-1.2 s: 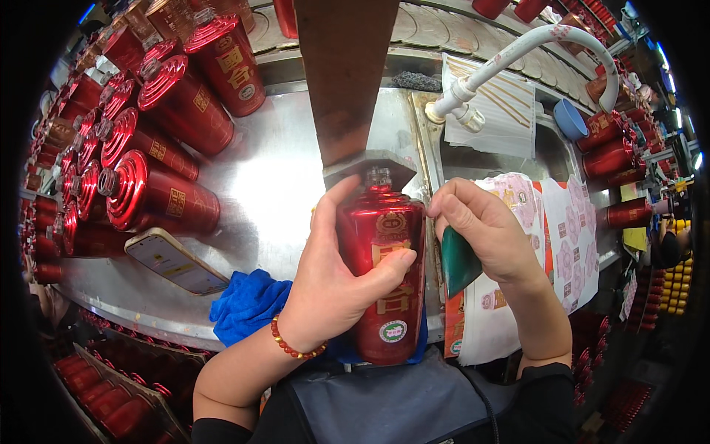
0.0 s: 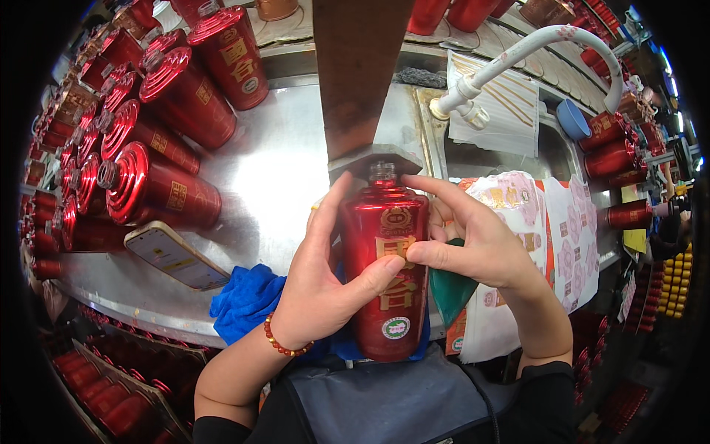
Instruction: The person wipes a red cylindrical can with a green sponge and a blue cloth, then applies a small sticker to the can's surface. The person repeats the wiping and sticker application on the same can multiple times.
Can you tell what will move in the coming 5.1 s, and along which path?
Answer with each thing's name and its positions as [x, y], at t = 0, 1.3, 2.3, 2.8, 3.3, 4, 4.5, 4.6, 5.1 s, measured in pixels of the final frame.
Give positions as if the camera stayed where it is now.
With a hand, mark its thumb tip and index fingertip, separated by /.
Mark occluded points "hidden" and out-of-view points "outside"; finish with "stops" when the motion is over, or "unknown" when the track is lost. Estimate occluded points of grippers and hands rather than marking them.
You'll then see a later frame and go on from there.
red bottle with gold characters: [385, 270] [385, 270] [390, 268] [391, 268] [394, 269] [389, 268] [386, 268] [382, 266] [370, 262]
green scraper pad: [450, 285] [453, 282] [433, 295] [427, 257] [420, 284] [445, 212] [441, 239] [449, 243] [456, 249]
left hand: [395, 263]/[347, 180] [394, 243]/[357, 178] [403, 371]/[341, 236] [410, 358]/[349, 245] [410, 356]/[351, 246] unknown
right hand: [408, 258]/[408, 183] [403, 249]/[402, 188] [455, 313]/[434, 291] [449, 275]/[416, 262] [451, 276]/[421, 260] [447, 226]/[435, 192] [443, 248]/[447, 220] [446, 245]/[452, 222] [448, 262]/[450, 241]

